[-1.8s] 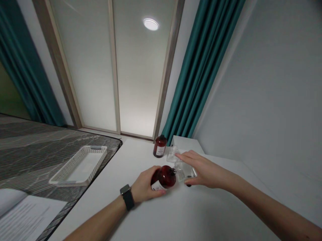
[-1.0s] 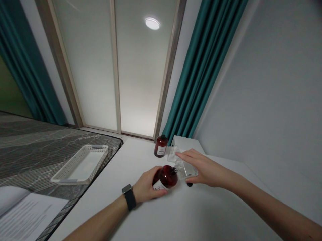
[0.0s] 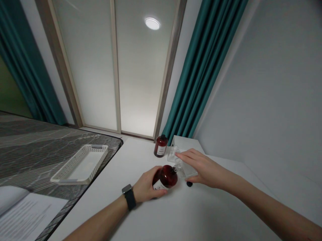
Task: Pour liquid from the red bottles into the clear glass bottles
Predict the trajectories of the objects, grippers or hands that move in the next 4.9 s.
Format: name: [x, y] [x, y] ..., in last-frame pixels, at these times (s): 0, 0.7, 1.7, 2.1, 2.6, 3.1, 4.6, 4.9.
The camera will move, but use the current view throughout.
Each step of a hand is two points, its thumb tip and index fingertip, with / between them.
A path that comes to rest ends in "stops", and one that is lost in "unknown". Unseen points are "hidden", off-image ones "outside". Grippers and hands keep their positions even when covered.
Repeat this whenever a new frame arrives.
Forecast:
right hand: [187, 179]/[173, 156] [187, 177]/[172, 156] [188, 177]/[173, 156] [188, 174]/[173, 156] [189, 175]/[174, 156] [188, 174]/[173, 155] [187, 173]/[172, 156] [186, 172]/[171, 156]

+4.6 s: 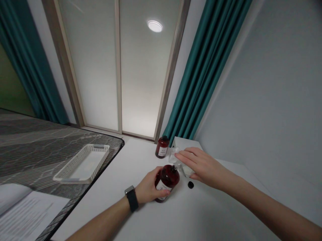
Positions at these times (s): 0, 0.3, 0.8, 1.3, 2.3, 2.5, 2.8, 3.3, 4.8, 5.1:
right hand: [189, 174]/[174, 157] [188, 173]/[174, 157] [188, 173]/[173, 157] [188, 173]/[174, 157] [187, 170]/[174, 157] [188, 168]/[174, 157] [187, 164]/[174, 158] [186, 163]/[175, 159] [190, 169]/[180, 161] [189, 172]/[178, 160]

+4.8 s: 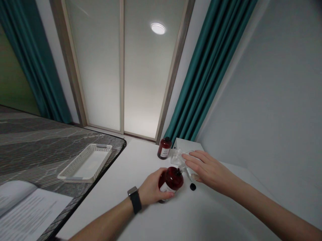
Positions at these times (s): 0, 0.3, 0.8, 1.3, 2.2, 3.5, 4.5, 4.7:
square clear glass bottle: [191, 169] [191, 170] [191, 170] [192, 170] [191, 169] [188, 161] [179, 154] [178, 155]
left hand: [174, 196]/[172, 172] [175, 196]/[170, 172] [173, 196]/[170, 173] [175, 197]/[171, 173] [175, 198]/[171, 174] [168, 180]/[165, 157] [175, 166]/[180, 143] [173, 167]/[177, 142]
right hand: [192, 172]/[183, 164] [192, 175]/[181, 162] [194, 183]/[181, 163] [191, 184]/[178, 162] [191, 184]/[178, 162] [191, 162]/[193, 150] [188, 149]/[180, 142] [186, 152]/[180, 145]

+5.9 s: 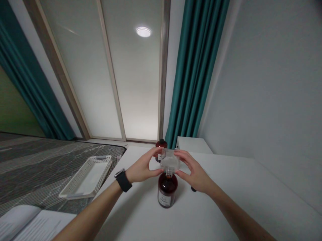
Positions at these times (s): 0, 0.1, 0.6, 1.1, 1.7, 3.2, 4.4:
right hand: [176, 171]/[173, 155] [176, 171]/[173, 152] [175, 172]/[175, 148] [175, 172]/[174, 149] [176, 172]/[174, 149] [177, 172]/[175, 151] [179, 172]/[175, 152]

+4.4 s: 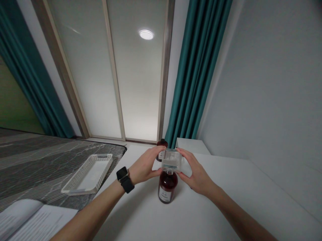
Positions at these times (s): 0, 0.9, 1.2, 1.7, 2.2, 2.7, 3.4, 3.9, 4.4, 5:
right hand: [179, 170]/[177, 151] [179, 170]/[177, 152] [179, 171]/[176, 153] [179, 171]/[177, 153] [179, 171]/[177, 154] [179, 171]/[177, 155] [179, 171]/[178, 156] [179, 172]/[178, 157] stops

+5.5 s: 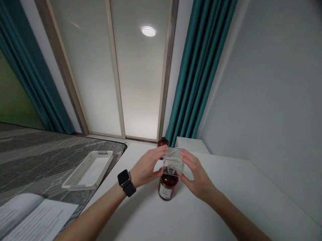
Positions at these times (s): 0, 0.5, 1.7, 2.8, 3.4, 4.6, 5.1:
square clear glass bottle: [173, 161] [173, 161] [173, 160] [173, 158] [172, 156] [168, 155] [155, 164]
left hand: [164, 166]/[169, 153] [163, 166]/[168, 153] [164, 166]/[169, 150] [165, 166]/[169, 147] [166, 163]/[169, 147] [163, 164]/[165, 146] [151, 165]/[149, 151]
right hand: [181, 171]/[180, 158] [181, 171]/[181, 159] [180, 170]/[179, 154] [179, 167]/[178, 148] [176, 163]/[177, 146] [182, 154]/[178, 152] [168, 194]/[177, 168]

